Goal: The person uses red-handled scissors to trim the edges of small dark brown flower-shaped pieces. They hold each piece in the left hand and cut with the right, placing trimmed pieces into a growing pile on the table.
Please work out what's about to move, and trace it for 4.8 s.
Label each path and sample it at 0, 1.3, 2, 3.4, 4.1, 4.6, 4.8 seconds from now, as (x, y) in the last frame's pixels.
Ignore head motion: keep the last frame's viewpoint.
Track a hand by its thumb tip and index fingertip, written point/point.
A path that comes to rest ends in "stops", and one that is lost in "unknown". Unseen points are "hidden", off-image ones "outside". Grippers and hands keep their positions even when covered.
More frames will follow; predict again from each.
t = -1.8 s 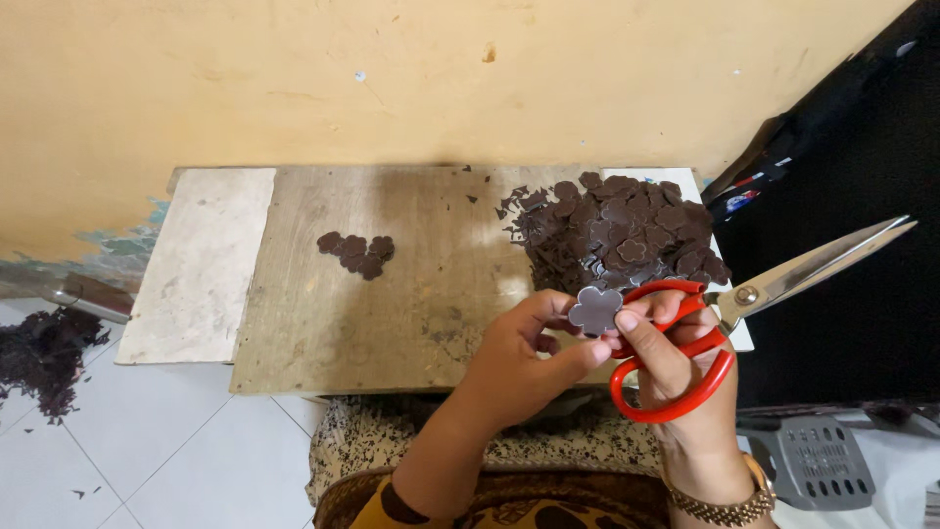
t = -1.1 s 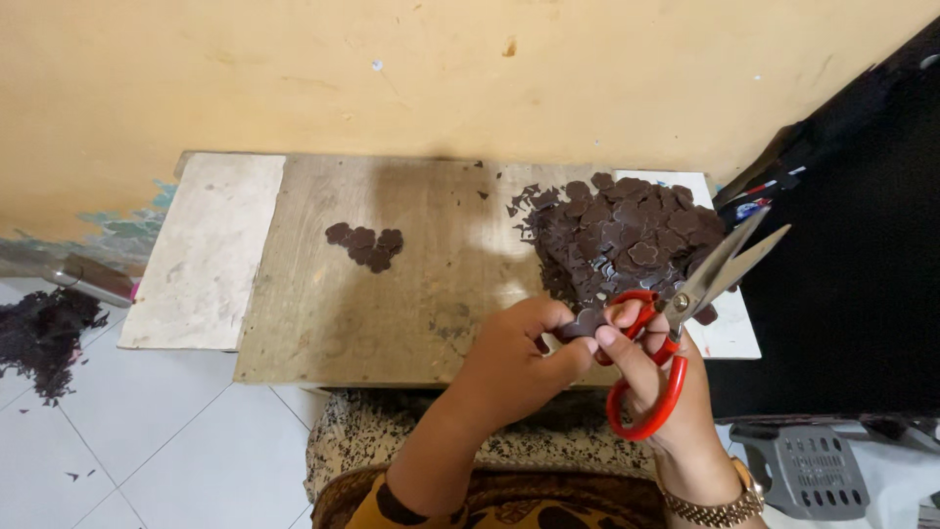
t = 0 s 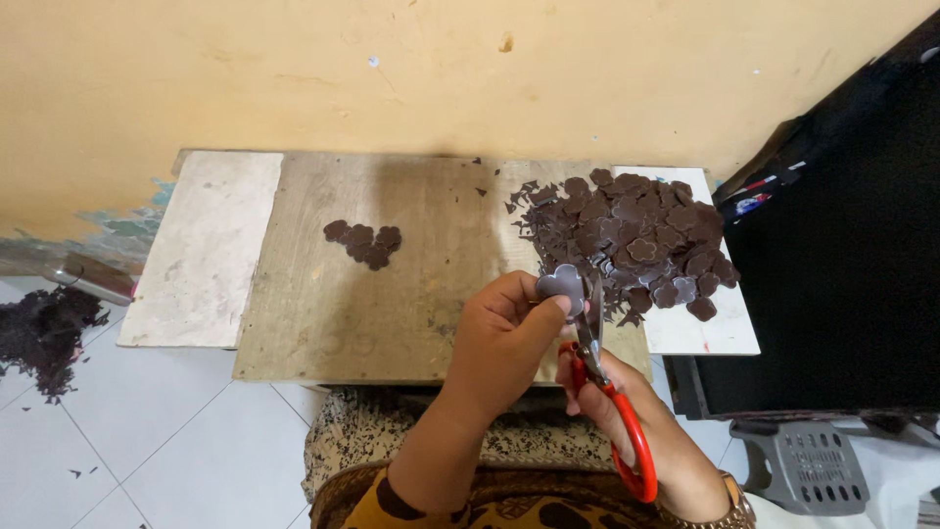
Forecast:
dark brown flower-shaped piece: (562, 289) (583, 285) (572, 285) (570, 293) (571, 289) (579, 295) (582, 293)
left hand: (559, 303)/(562, 307) (581, 301)/(583, 309) (570, 303)/(574, 305) (568, 306)/(566, 316) (568, 301)/(568, 306) (580, 305)/(577, 303) (581, 304)/(580, 303)
right hand: (573, 385)/(557, 376) (601, 375)/(573, 383) (597, 374)/(577, 390) (587, 377)/(589, 391) (588, 372)/(583, 386) (597, 375)/(585, 384) (601, 376)/(585, 386)

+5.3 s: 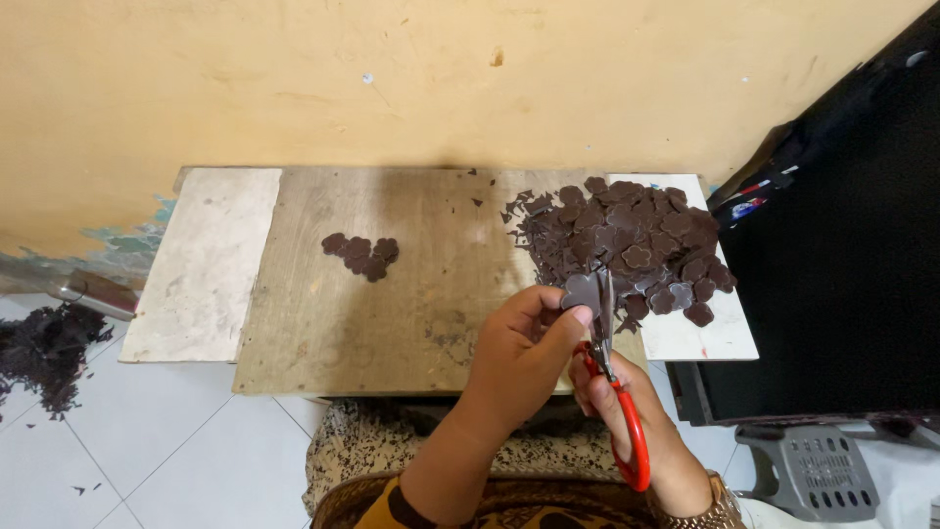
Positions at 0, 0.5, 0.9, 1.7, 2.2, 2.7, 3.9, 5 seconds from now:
red-handled scissors: (608, 369) (607, 369) (600, 371) (597, 369) (602, 374) (599, 374) (608, 376) (574, 338)
dark brown flower-shaped piece: (582, 295) (581, 297) (574, 303) (574, 313) (575, 314) (576, 317) (585, 335) (548, 301)
left hand: (581, 317)/(579, 321) (579, 318)/(581, 323) (571, 311)/(561, 302) (569, 325)/(561, 307) (575, 325)/(567, 317) (578, 328)/(567, 320) (581, 339)/(565, 334) (546, 306)/(534, 307)
right hand: (601, 374)/(580, 391) (599, 378)/(574, 390) (583, 383)/(573, 392) (596, 390)/(568, 395) (603, 393)/(572, 400) (592, 398)/(571, 396) (610, 393)/(577, 400) (569, 353)/(559, 375)

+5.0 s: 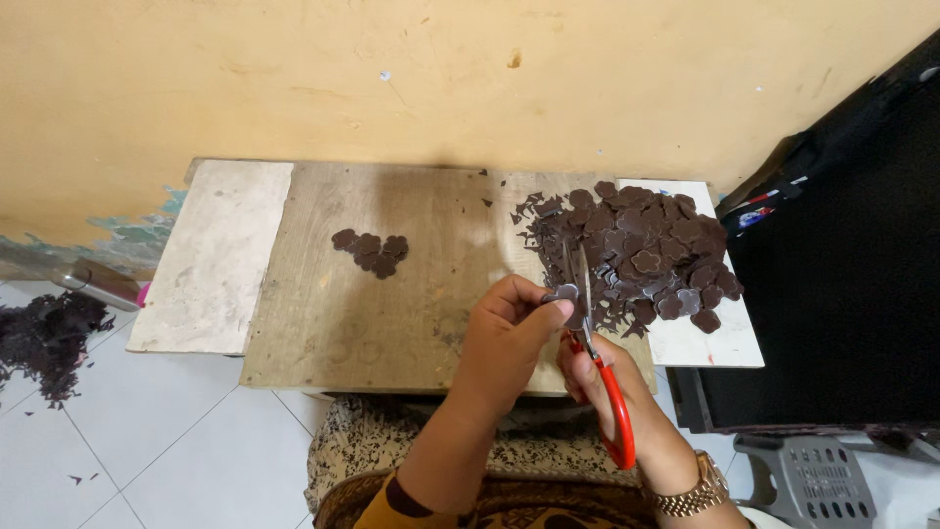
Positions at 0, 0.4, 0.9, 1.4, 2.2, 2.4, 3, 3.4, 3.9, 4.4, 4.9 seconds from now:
red-handled scissors: (589, 339) (598, 317) (579, 337) (586, 339) (602, 356) (606, 361) stops
dark brown flower-shaped piece: (564, 301) (548, 292) (542, 290) (553, 297) (571, 298) (571, 298) (579, 305) (578, 300) stops
left hand: (562, 306)/(550, 307) (545, 297)/(541, 290) (551, 291)/(544, 278) (559, 296)/(550, 286) (575, 310)/(574, 279) (577, 314)/(570, 268) (581, 314)/(578, 302) (581, 313)/(576, 298) (584, 313)/(579, 303) stops
right hand: (585, 354)/(572, 377) (591, 341)/(568, 357) (577, 353)/(552, 369) (580, 354)/(567, 377) (601, 372)/(579, 383) (598, 380)/(584, 390) (605, 382)/(592, 401) (600, 390)/(581, 398) (592, 389)/(585, 398) (611, 387)/(587, 404) (611, 383)/(590, 403)

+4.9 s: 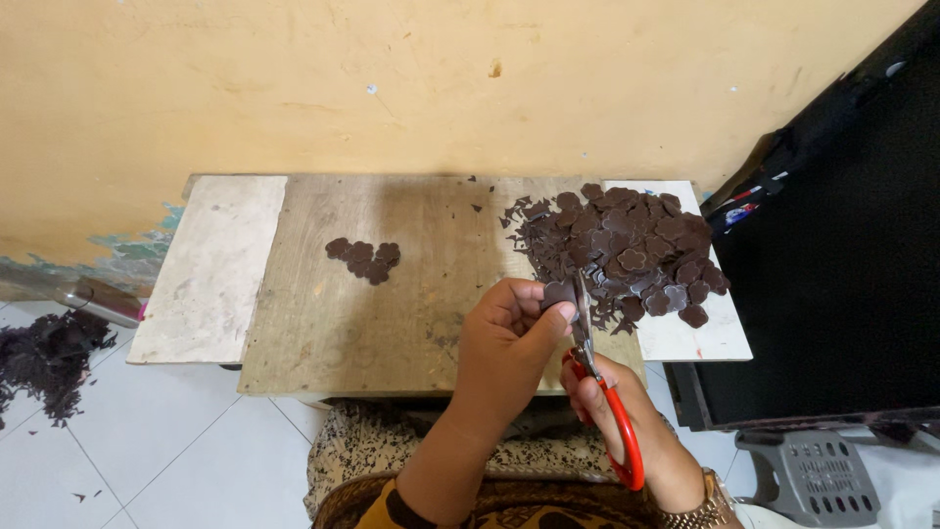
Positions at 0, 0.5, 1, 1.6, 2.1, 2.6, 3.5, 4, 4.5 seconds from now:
dark brown flower-shaped piece: (561, 297) (571, 295) (566, 291) (578, 301) (582, 300) (585, 298) (591, 297) (591, 296) (546, 269)
left hand: (565, 311)/(557, 303) (568, 313)/(575, 289) (555, 306)/(543, 300) (557, 314)/(559, 307) (558, 315)/(556, 308) (559, 313)/(560, 306) (564, 311)/(569, 296) (565, 310)/(569, 297) (529, 291)/(527, 262)
right hand: (591, 377)/(575, 399) (594, 375)/(568, 395) (592, 385)/(577, 406) (589, 389)/(579, 407) (586, 389)/(585, 410) (601, 386)/(590, 412) (601, 381)/(595, 408) (599, 377)/(596, 407) (590, 392)/(579, 406)

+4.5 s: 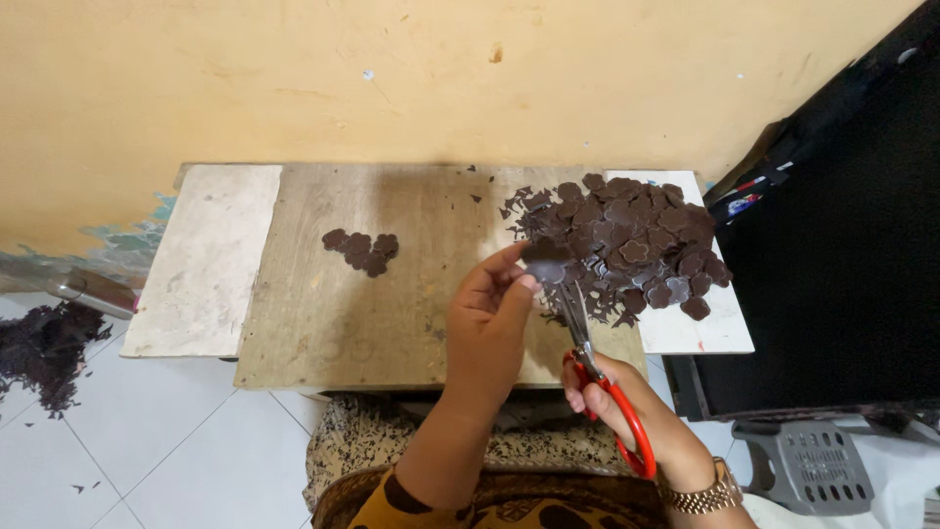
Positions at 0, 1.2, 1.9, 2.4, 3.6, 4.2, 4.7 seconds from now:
red-handled scissors: (587, 361) (669, 314) (649, 311) (623, 313) (594, 363) stops
dark brown flower-shaped piece: (546, 262) (573, 306) (566, 299) (547, 291) (564, 289) stops
left hand: (528, 284)/(527, 254) (556, 313)/(559, 312) (553, 310)/(553, 304) (536, 302)/(531, 297) (560, 308)/(545, 306) stops
right hand: (590, 386)/(578, 400) (582, 344)/(609, 329) (578, 333)/(600, 323) (560, 330)/(581, 328) (583, 379)/(559, 380) (582, 374)/(567, 383) (593, 372)/(574, 386)

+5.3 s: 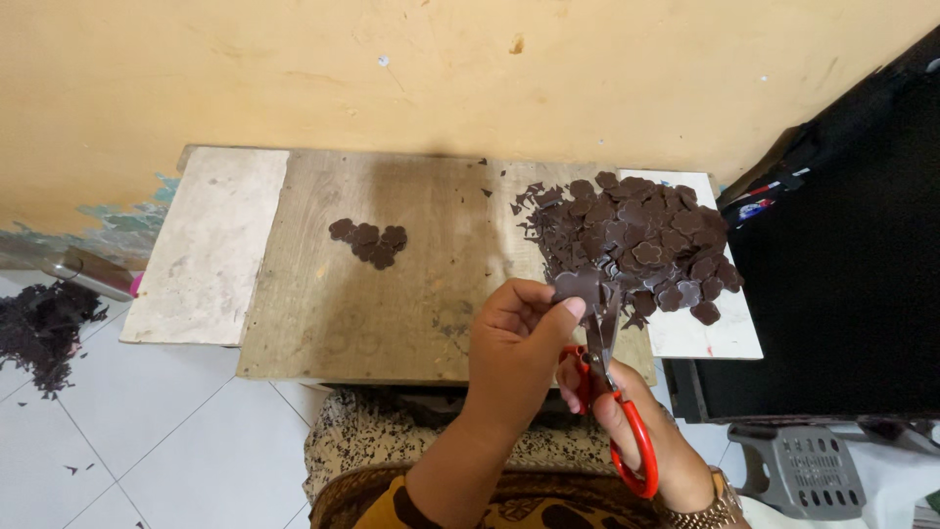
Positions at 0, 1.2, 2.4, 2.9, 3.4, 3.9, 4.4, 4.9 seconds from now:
red-handled scissors: (604, 369) (706, 320) (716, 327) (627, 310) (582, 342) (576, 341) (580, 322) (609, 316)
dark brown flower-shaped piece: (577, 291) (589, 317) (586, 316) (562, 300) (401, 293) hidden hidden hidden
left hand: (570, 310)/(557, 307) (597, 325)/(600, 324) (590, 319)/(602, 323) (561, 307)/(565, 297) (410, 285)/(404, 282) (421, 260)/(352, 217) (391, 248)/(344, 222) (409, 259)/(348, 222)
right hand: (611, 394)/(571, 394) (618, 336)/(645, 332) (620, 341)/(647, 338) (584, 332)/(598, 329) (573, 360)/(576, 348) (579, 357)/(587, 339) (584, 335)/(596, 327) (603, 330)/(618, 321)

